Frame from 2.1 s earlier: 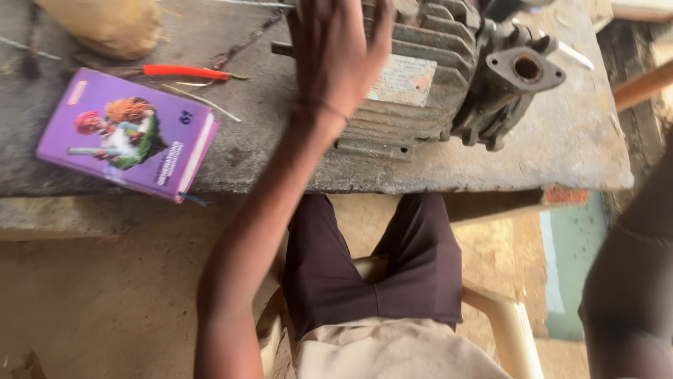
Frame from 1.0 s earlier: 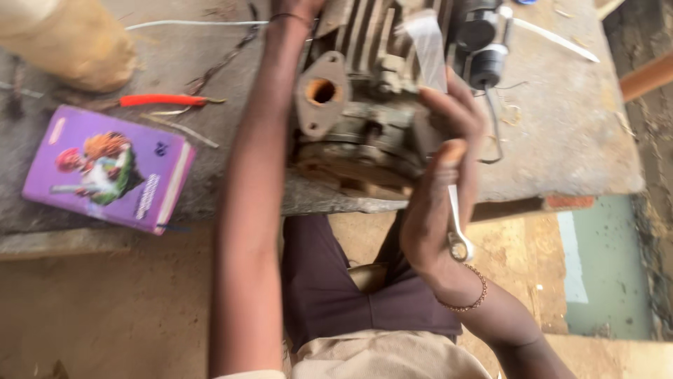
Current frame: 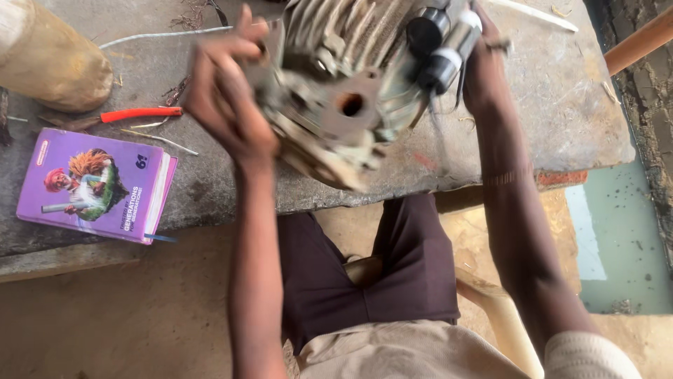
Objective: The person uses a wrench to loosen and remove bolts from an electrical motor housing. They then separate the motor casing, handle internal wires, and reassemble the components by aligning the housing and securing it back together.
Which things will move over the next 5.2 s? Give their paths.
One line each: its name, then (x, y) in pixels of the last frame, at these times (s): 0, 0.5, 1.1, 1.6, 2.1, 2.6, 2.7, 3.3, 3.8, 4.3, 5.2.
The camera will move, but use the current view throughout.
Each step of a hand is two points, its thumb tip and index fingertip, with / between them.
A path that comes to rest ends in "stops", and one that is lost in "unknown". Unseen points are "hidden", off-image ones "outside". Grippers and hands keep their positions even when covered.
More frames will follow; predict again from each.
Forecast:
finned electric pump motor with capacitors: (347, 68) (359, 105) stops
silver ring wrench: (492, 44) (490, 176) (472, 134) stops
right hand: (463, 17)/(442, 8) (480, 144)/(467, 126) (483, 142)/(467, 124) (480, 136)/(471, 132) (488, 133)/(479, 129) (490, 135)/(478, 130) (490, 135)/(479, 130) (489, 136)/(478, 131) (491, 137)/(480, 133) (493, 137)/(482, 132) (495, 134)/(486, 131)

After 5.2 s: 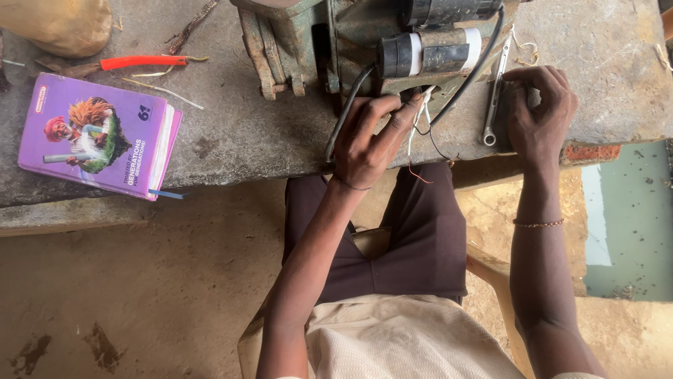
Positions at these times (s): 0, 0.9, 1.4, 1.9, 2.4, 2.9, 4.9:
finned electric pump motor with capacitors: (376, 40) (376, 40) (376, 40) (376, 40) (376, 40) (376, 40) (357, 22)
left hand: (409, 112)/(418, 98) (408, 116)/(405, 104) (430, 150)/(425, 134) (413, 157)/(419, 138) (430, 137)/(443, 133) (419, 173)/(430, 182) outside
right hand: (518, 87)/(509, 83) (529, 84)/(518, 75) (423, 114)/(439, 108) (437, 119)/(440, 129) (438, 163)/(439, 152) (463, 179)/(462, 184) (523, 4)/(501, 28)

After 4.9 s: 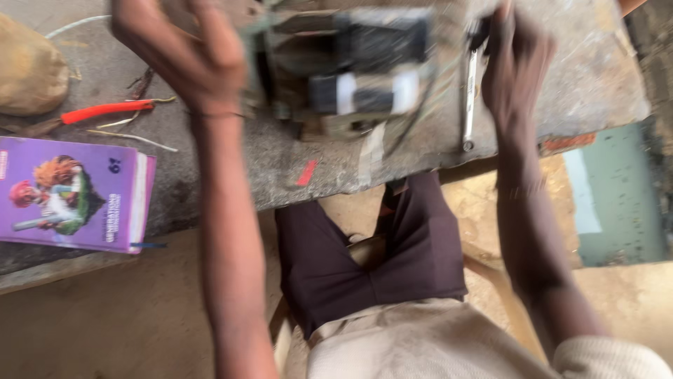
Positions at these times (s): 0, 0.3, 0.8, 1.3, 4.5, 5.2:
finned electric pump motor with capacitors: (336, 53) (284, 55) (290, 44) (289, 25) outside (304, 15)
right hand: (503, 18)/(482, 39) (432, 141)/(409, 146) unknown

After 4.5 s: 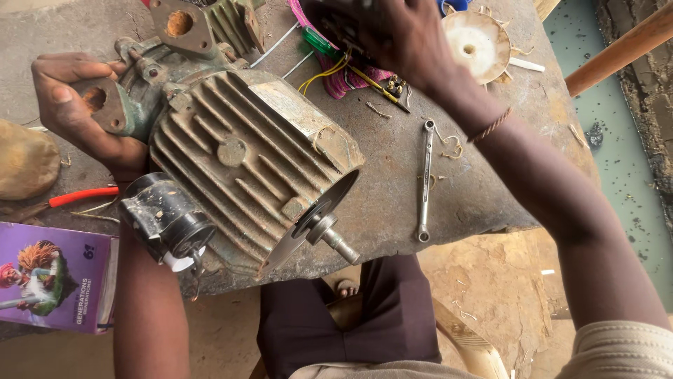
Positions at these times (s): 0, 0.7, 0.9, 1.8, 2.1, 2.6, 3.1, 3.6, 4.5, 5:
finned electric pump motor with capacitors: (231, 158) (223, 176) (221, 184) (226, 208) stops
round motor end cover with yellow wires: hidden (460, 47) (466, 91) (498, 189) (463, 199) (462, 196) (462, 196) (462, 196) (471, 212) (474, 245)
left hand: (61, 95)/(105, 73) (51, 109)/(97, 82) (41, 115)/(96, 87) (117, 367)/(106, 357) outside (315, 375)/(310, 367) (308, 361)/(302, 351) (334, 346)/(331, 336) (400, 323)/(395, 291) (415, 350)/(413, 321)

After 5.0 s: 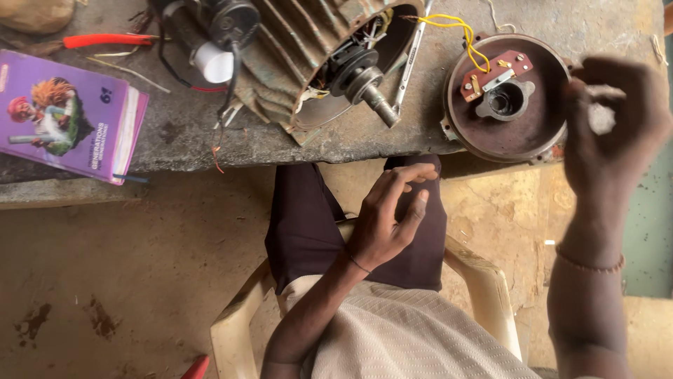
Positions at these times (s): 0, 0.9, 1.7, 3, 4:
round motor end cover with yellow wires: (507, 99) (507, 99) (513, 105) (502, 162) (422, 197)
left hand: (426, 195)/(428, 169) (450, 133)/(430, 88) (527, 67)/(533, 51) (520, 112)/(510, 101) (370, 261)/(367, 238)
right hand: (571, 93)/(581, 76) (578, 71)/(600, 41) (497, 183)/(497, 175) (564, 142)/(527, 119) (459, 142)/(403, 143)

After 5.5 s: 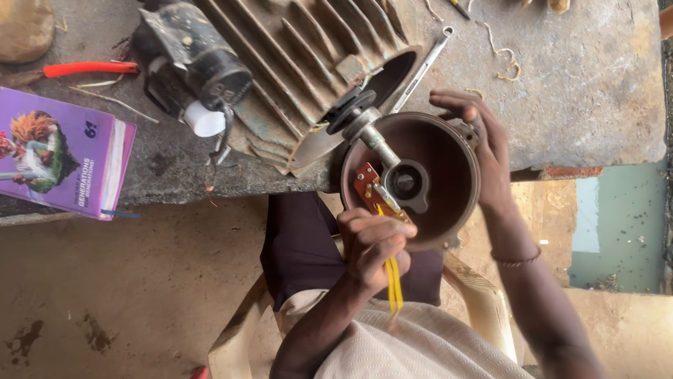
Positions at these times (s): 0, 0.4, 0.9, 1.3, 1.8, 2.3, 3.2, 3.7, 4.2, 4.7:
silver ring wrench: (421, 72) (434, 71) (495, 45) (520, 32) stops
round motor end cover with yellow wires: (410, 181) (413, 177) (419, 173) (415, 169) (425, 163) (405, 167) (423, 154) (406, 157) (370, 167) (347, 185)
left hand: (399, 232)/(406, 238) (404, 230)/(403, 225) (374, 214)/(361, 196) (371, 194)/(363, 179) (372, 185)/(360, 166) (311, 192)/(301, 176) (375, 148)/(357, 176) (366, 188)/(351, 172) (270, 210)/(253, 195) (338, 229)/(346, 200)
right hand: (469, 108)/(437, 102) (442, 128)/(426, 92) (544, 57)/(536, 53) (439, 164)/(431, 159) (346, 168)/(329, 134) (343, 159)/(324, 135) (351, 177)/(345, 140) (321, 167)/(319, 142) (308, 147)/(303, 151) (301, 165)/(307, 165)

